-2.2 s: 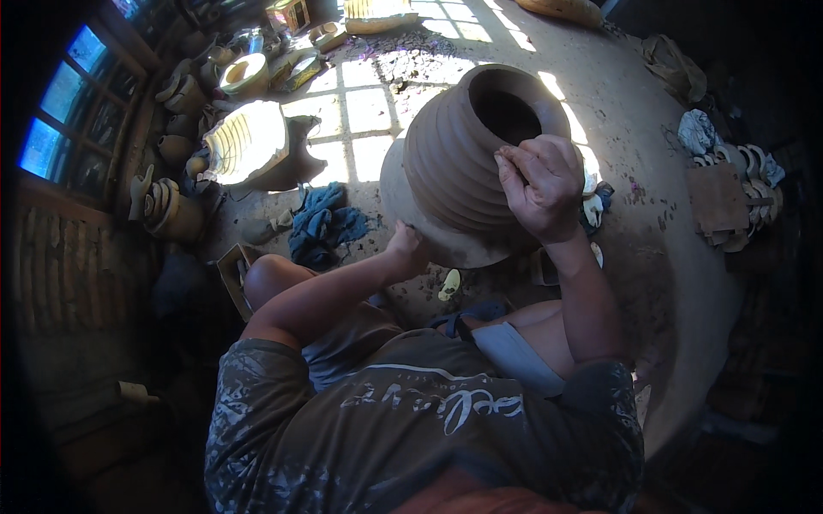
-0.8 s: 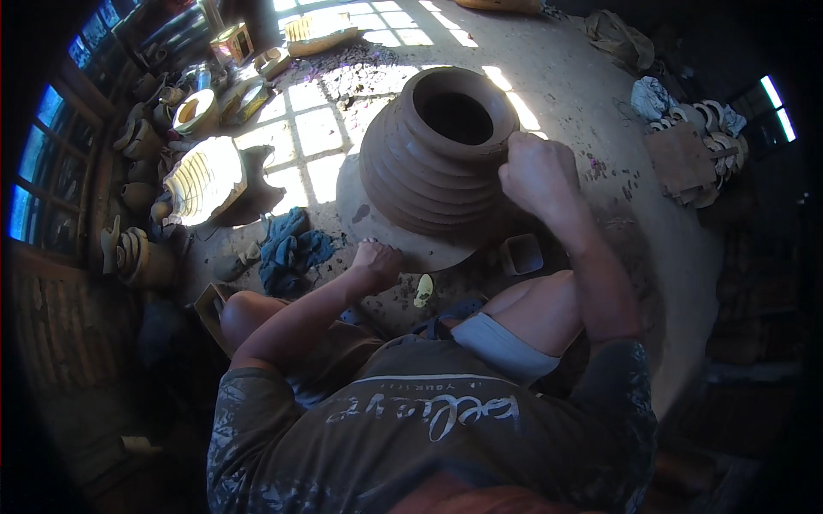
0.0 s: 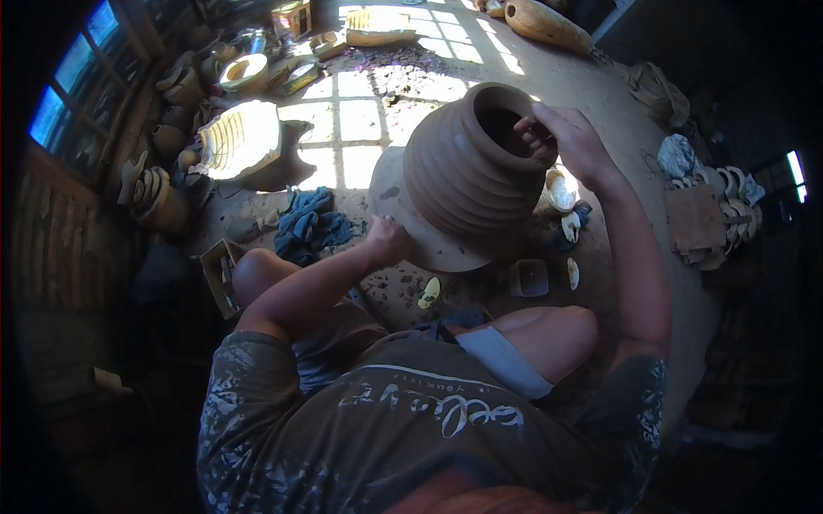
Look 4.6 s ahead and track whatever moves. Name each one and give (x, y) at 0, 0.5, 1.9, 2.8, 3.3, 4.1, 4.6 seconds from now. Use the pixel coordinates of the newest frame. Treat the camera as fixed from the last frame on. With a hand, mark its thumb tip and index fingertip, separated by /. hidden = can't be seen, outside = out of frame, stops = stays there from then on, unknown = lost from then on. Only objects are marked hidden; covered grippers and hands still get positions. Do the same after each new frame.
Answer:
round pottery wheel: (444, 221) (438, 219) (434, 228) (431, 227) (427, 224) (433, 227) (435, 226)
left hand: (398, 247)/(394, 241) (440, 296)/(433, 287) (371, 186)/(373, 185) (462, 299)/(461, 296) (492, 278)/(496, 267) (419, 278)/(418, 265) (394, 257)/(396, 247)
right hand: (527, 110)/(520, 124) (467, 106)/(466, 110) (565, 180)/(562, 164) (537, 185)/(543, 185) (513, 197)/(517, 191) (496, 165)/(500, 159) (553, 179)/(563, 177)

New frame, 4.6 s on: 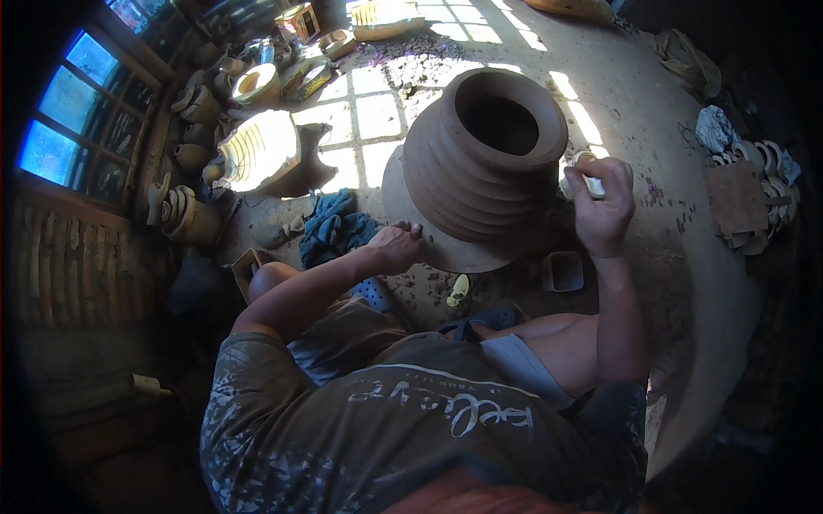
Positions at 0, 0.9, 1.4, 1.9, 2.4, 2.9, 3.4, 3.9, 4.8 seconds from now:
left hand: (416, 258)/(418, 247) (419, 243)/(422, 233) (439, 272)/(437, 261) (442, 243)/(452, 279) (448, 233)/(450, 254) (432, 260)/(428, 253) (433, 262)/(428, 248) (408, 243)/(404, 238) (418, 260)/(414, 247)
right hand: (567, 172)/(578, 169) (570, 161)/(577, 155) (515, 177)/(520, 170) (450, 271)/(446, 250) (474, 259)/(473, 250) (479, 160)/(479, 155) (492, 154)/(491, 152) (569, 161)/(579, 155) (520, 182)/(531, 185)

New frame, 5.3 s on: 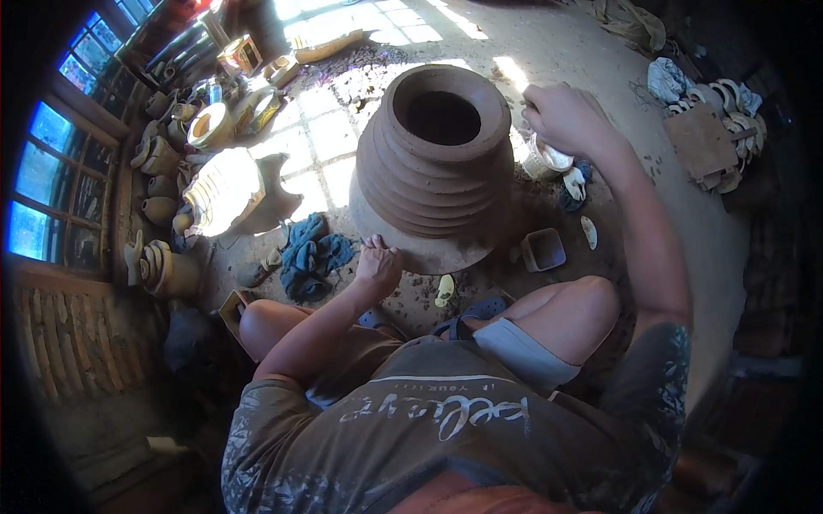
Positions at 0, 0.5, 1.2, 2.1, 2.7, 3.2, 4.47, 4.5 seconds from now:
left hand: (392, 263)/(384, 255) (399, 267)/(393, 256) (409, 271)/(403, 258) (445, 298)/(435, 285) (377, 246)/(373, 243) (418, 272)/(409, 264) (371, 224)/(367, 216) (367, 217)/(363, 212)
right hand: (531, 109)/(536, 110) (527, 163)/(534, 158) (440, 91)/(443, 97) (415, 90)/(420, 90) (407, 89)/(419, 101) (418, 107)/(424, 111) (433, 146)/(445, 143) (437, 149)/(447, 146)

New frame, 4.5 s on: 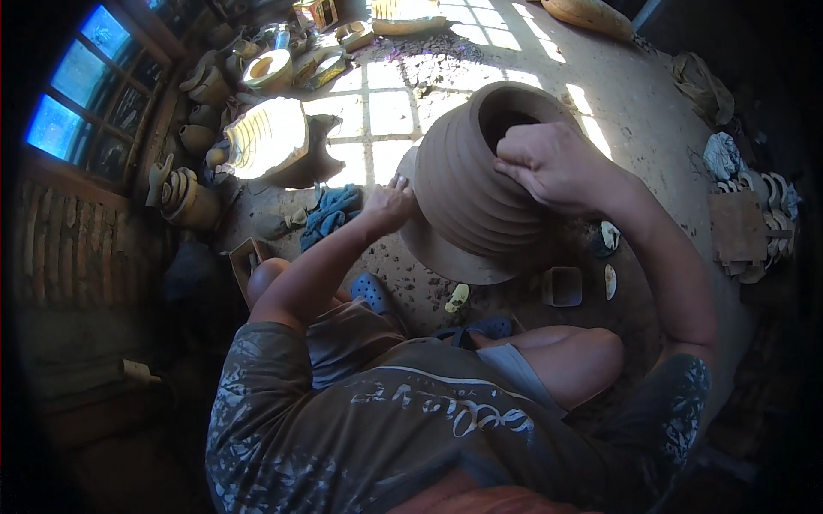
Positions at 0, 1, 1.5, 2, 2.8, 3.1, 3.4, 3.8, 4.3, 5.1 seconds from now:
ribbed clay pot: (486, 172) (504, 169) (502, 164) (498, 159) (493, 168) (491, 168) (493, 165) (507, 167) (505, 164) (498, 174)
round pottery wheel: (465, 235) (461, 229) (459, 229) (462, 227) (460, 231) (458, 230) (462, 231) (479, 240) (481, 242) (465, 230)
left hand: (406, 204)/(402, 197) (482, 311)/(484, 298) (423, 263)/(425, 259) (478, 307)/(480, 297) (449, 280)/(442, 267) (421, 228)/(417, 218) (392, 189)/(390, 187) (390, 243)/(377, 233) (409, 250)/(404, 237) (467, 282)/(458, 268)
right hand: (506, 164)/(516, 163) (608, 183)/(609, 176) (605, 188)/(608, 180) (592, 190)/(595, 183) (494, 113)/(500, 113) (488, 120)/(495, 115) (506, 132)/(511, 127) (558, 158)/(558, 158) (578, 249)/(583, 253) (577, 280)/(581, 274)

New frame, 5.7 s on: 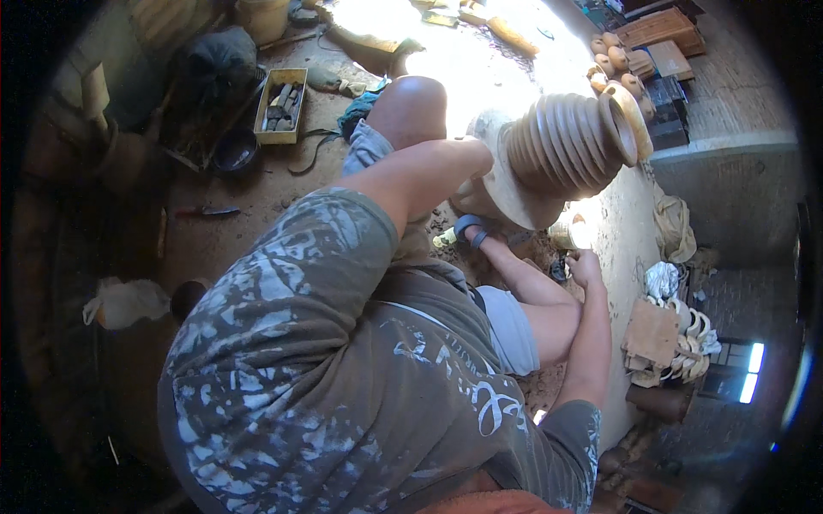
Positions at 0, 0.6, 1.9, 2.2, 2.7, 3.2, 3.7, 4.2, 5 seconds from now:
ribbed clay pot: (574, 144) (568, 144) (565, 137) (585, 157) (549, 133) (539, 137) (557, 134) (533, 108) (546, 145)
round pottery wheel: (514, 170) (511, 172) (511, 172) (511, 172) (509, 175) (493, 175) (515, 184) (491, 170) (495, 179)
blue-handled paintbrush: hidden hidden (465, 360) (458, 367) (472, 394) (488, 424) (505, 454) (435, 463) (524, 449)
left hand: (492, 172)/(481, 156) (575, 237)/(546, 243) (594, 121)/(592, 100) (506, 204)/(522, 190) (469, 236)/(482, 201) (454, 183)/(478, 162) (458, 233)/(494, 206) (437, 154)/(468, 129) (474, 156)/(477, 123)
right hand: (568, 259)/(572, 257) (564, 244)/(572, 229) (456, 380)/(462, 377) (450, 381)/(454, 381) (484, 369)/(489, 370) (477, 354)/(475, 361) (504, 446)/(492, 458) (423, 457)/(426, 459) (525, 437)/(516, 441)

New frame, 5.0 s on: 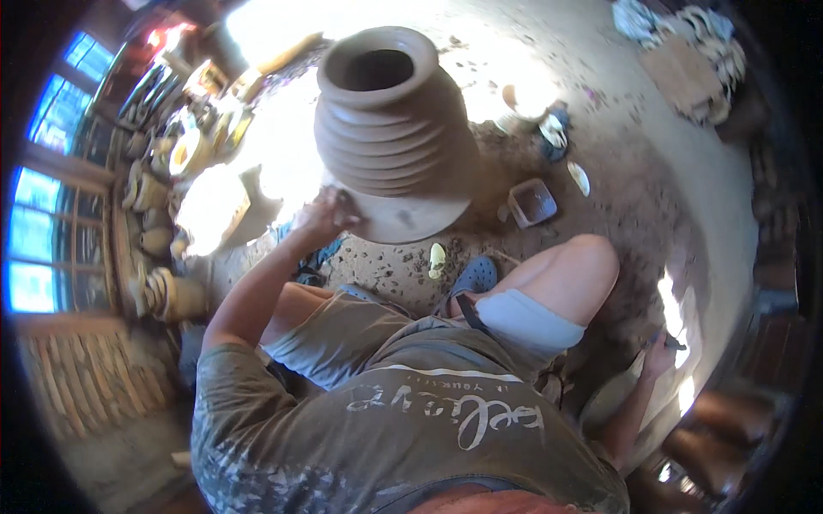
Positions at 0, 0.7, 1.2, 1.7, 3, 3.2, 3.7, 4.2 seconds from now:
ribbed clay pot: (390, 116) (400, 119) (406, 116) (414, 123) (420, 121) (414, 118) stops
round pottery wheel: (403, 193) (387, 193) (382, 194) (384, 196) (386, 197) (379, 195) stops
blue-handled paintbrush: (666, 343) (458, 40) (424, 50) (380, 44) (394, 39) (395, 34) (390, 23) (418, 6)
left hand: (359, 223)/(333, 190) (448, 279)/(429, 253) (460, 279)/(456, 253) (416, 246)/(407, 222) (429, 251)/(413, 230) (429, 265)/(408, 239) (445, 281)/(430, 258) (443, 272)/(427, 249)
right hand: (660, 329)/(657, 334) (439, 52)/(428, 41) (410, 66)/(407, 57) (371, 63)/(385, 52) (354, 54)/(374, 53) (353, 43)/(370, 44) (343, 27)/(357, 27) outside

